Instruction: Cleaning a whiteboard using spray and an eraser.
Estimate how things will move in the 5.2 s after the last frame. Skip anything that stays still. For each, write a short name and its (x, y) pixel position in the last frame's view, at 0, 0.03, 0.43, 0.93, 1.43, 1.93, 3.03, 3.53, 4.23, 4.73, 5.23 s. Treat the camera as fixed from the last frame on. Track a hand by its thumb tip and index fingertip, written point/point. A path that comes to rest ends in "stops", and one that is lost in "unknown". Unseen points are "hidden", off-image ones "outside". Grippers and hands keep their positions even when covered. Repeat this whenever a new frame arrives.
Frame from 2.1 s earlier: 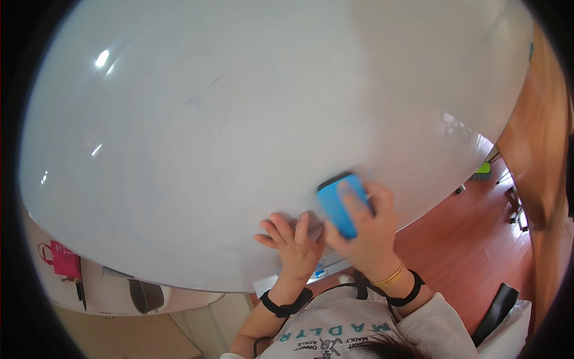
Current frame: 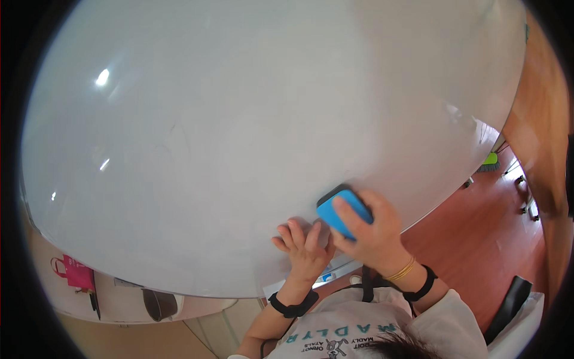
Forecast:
blue whiteboard eraser: (344, 212) (352, 204) (370, 189) (366, 198) (355, 213) (360, 210) (365, 207) (376, 196) (380, 204) stops
left hand: (331, 231)/(317, 221) (331, 232)/(316, 222) (332, 232)/(318, 220) (335, 227)/(320, 215) (332, 226)/(321, 215) (336, 226)/(325, 214) (337, 225)/(333, 221) (339, 224)/(334, 222) (341, 225)/(339, 219) (352, 218)/(351, 212) (354, 217)/(351, 214)
right hand: (348, 216)/(351, 187) (353, 213)/(356, 183) (357, 207)/(361, 178) (357, 214)/(362, 184) (354, 222)/(356, 197) (356, 223)/(358, 198) (356, 221)/(360, 196) (362, 212)/(370, 189) (371, 216)/(382, 190) stops

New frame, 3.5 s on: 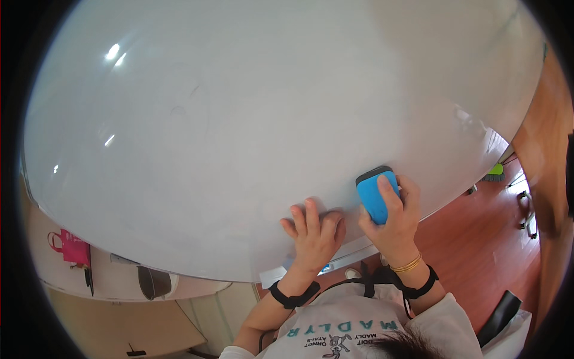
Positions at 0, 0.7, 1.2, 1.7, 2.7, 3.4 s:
blue whiteboard eraser: (378, 193) (381, 201) (380, 204) (383, 202) (377, 203) (390, 191)
left hand: (337, 217)/(331, 215) (338, 219)/(337, 212) (351, 213)/(350, 206) (353, 211)/(350, 208) (348, 211)/(349, 207) (348, 222)/(349, 212)
right hand: (361, 208)/(372, 184) (370, 213)/(384, 187) (371, 214)/(382, 190) (373, 214)/(382, 190) (377, 212)/(382, 187) (382, 206)/(380, 186)

